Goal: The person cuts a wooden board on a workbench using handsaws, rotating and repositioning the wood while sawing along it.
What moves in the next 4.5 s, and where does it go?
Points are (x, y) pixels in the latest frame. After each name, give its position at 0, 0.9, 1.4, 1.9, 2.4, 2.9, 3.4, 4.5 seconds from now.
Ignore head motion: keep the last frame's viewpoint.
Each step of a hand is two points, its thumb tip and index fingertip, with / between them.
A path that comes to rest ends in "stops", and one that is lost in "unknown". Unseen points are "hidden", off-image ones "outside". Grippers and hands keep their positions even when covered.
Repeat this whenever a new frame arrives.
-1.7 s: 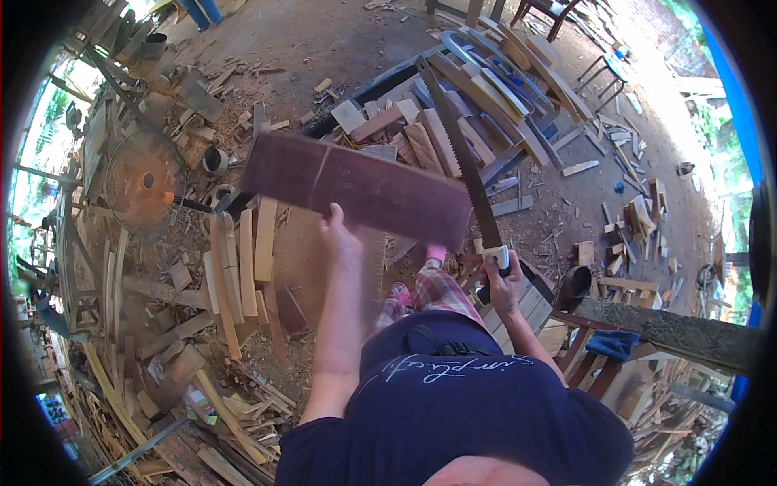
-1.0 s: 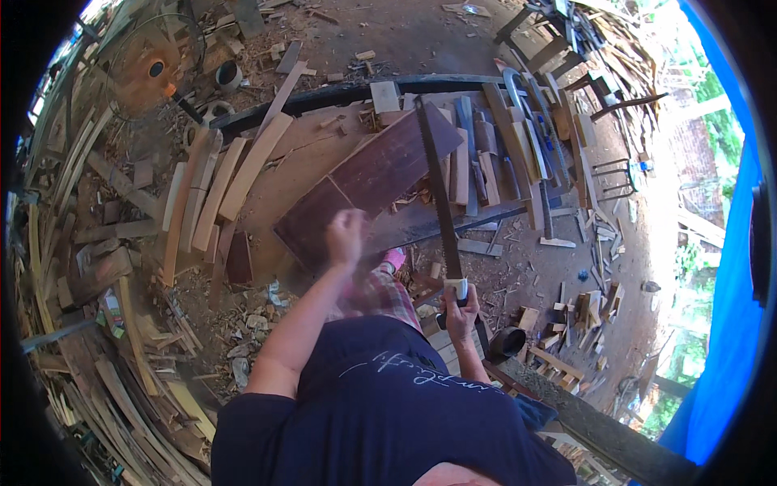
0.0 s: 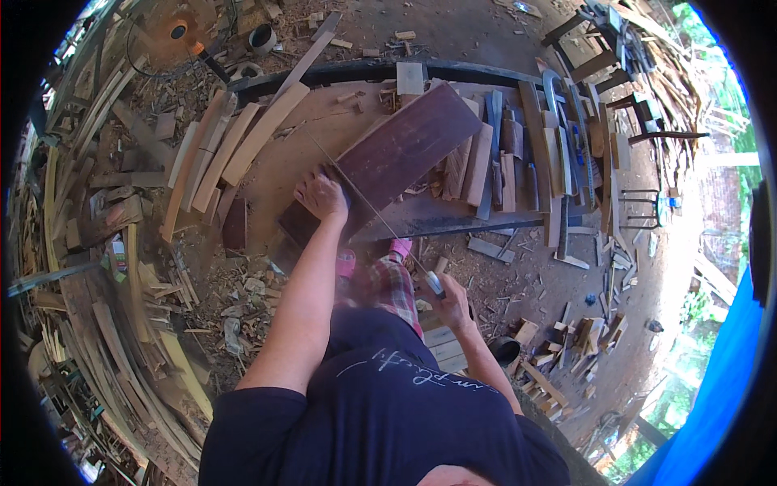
handsaw with white and blue handle: (381, 219) (356, 186) (368, 210) (358, 200) (362, 211) (375, 232) (375, 222) (345, 179)
right hand: (426, 292)/(435, 286) (404, 252)/(413, 249) (422, 286)/(433, 281) (405, 269)/(414, 260) (411, 280)/(421, 273) (418, 292)/(425, 281) (416, 278)/(423, 276) (399, 255)/(407, 251)

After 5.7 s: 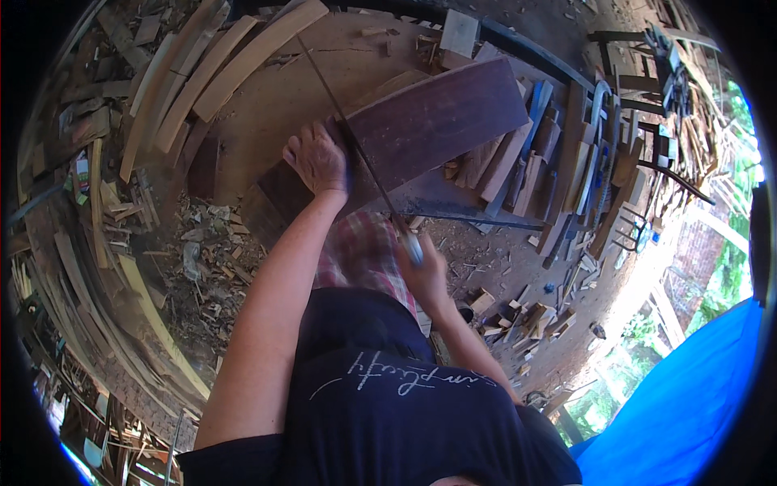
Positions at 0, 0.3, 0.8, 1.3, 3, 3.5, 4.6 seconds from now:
handsaw with white and blue handle: (362, 154) (384, 202) (385, 196) (378, 181) (369, 166) (359, 143) (369, 192)
left hand: (327, 122)/(321, 130) (327, 125)/(320, 131) (327, 127)/(322, 131) (328, 124)/(322, 132) (333, 119)/(326, 128) (327, 120)/(321, 125) (314, 119)/(306, 123)
right hand: (401, 249)/(412, 245) (415, 279)/(424, 279) (417, 281)/(426, 281) (409, 266)/(423, 268) (398, 255)/(411, 249) (390, 253)/(403, 247) (397, 279)/(406, 270)

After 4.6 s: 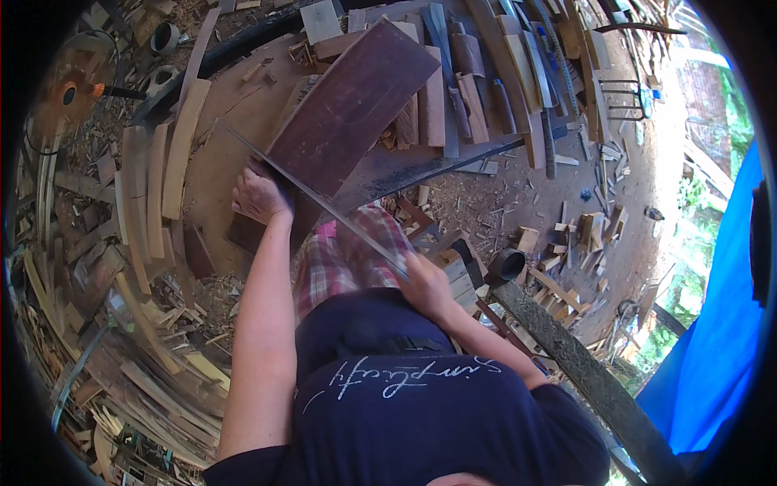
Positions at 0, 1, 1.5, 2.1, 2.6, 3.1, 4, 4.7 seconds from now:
dark reddish-brown wooden board: (333, 131) (325, 129) (313, 121) (316, 137) (311, 139) (312, 138) (303, 126) (288, 134)
handsaw with white and blue handle: (321, 202) (328, 203) (285, 175) (263, 158) (284, 166) (275, 167) (326, 181) (315, 182)
left hand: (252, 169)/(251, 174) (252, 166)/(251, 178) (248, 168)/(241, 178) (252, 162)/(259, 173) (254, 164)/(260, 174) (245, 166)/(254, 179) (283, 188)/(267, 192) (268, 197)/(255, 204)
right hand: (389, 264)/(391, 252) (387, 254)/(396, 242) (349, 226)/(352, 208) (335, 211)/(346, 198) (357, 220)/(370, 210) (350, 214)/(361, 199) (383, 188)/(384, 170) (366, 169)/(357, 149)

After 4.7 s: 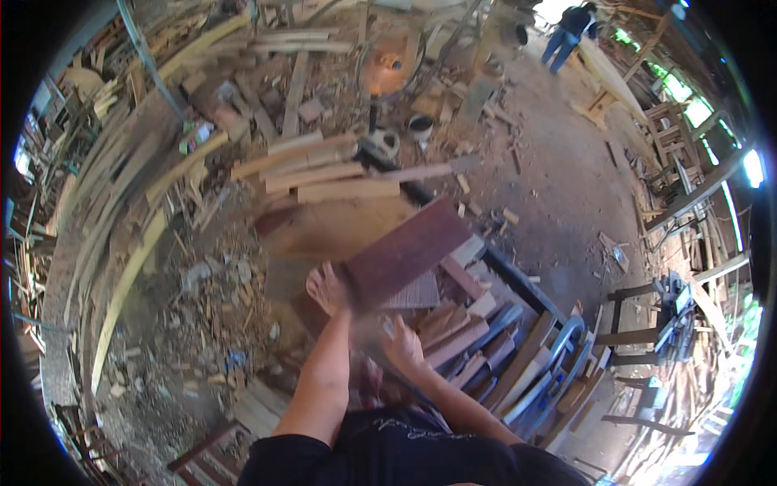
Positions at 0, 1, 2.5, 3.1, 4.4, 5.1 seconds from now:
handsaw with white and blue handle: (358, 299) (352, 294) (361, 282) (355, 266) (341, 288) (333, 275)
left hand: (335, 270)/(327, 261) (331, 277)/(324, 269) (336, 272)/(332, 265) (340, 274)/(336, 266) (321, 270)/(310, 259) (321, 267)/(307, 256)
right hand: (382, 330)/(392, 317) (383, 340)/(393, 330) (390, 339)/(400, 329) (385, 328)/(394, 323) (372, 332)/(379, 319) (369, 331)/(375, 315)

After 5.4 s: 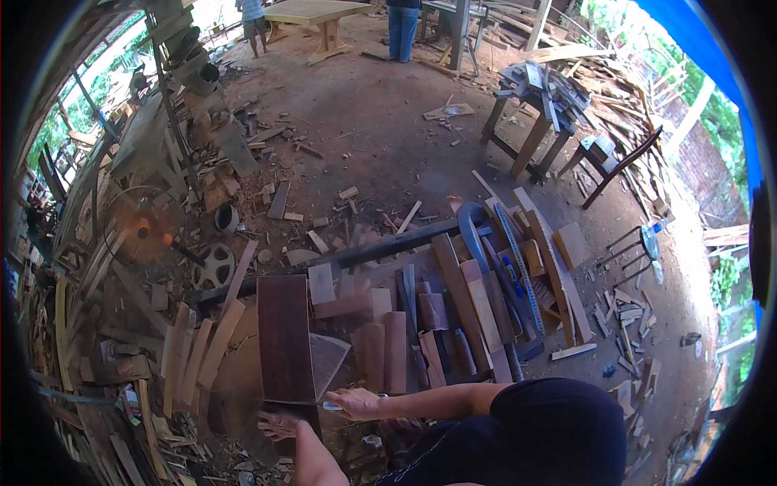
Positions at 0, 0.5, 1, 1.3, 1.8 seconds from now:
handsaw with white and blue handle: (287, 402) (286, 402) (287, 401) (287, 400) (308, 396)
right hand: (341, 412)/(330, 398) (339, 413)/(329, 398) (339, 412)/(328, 398) (338, 410)/(328, 397) (361, 252)/(362, 218)

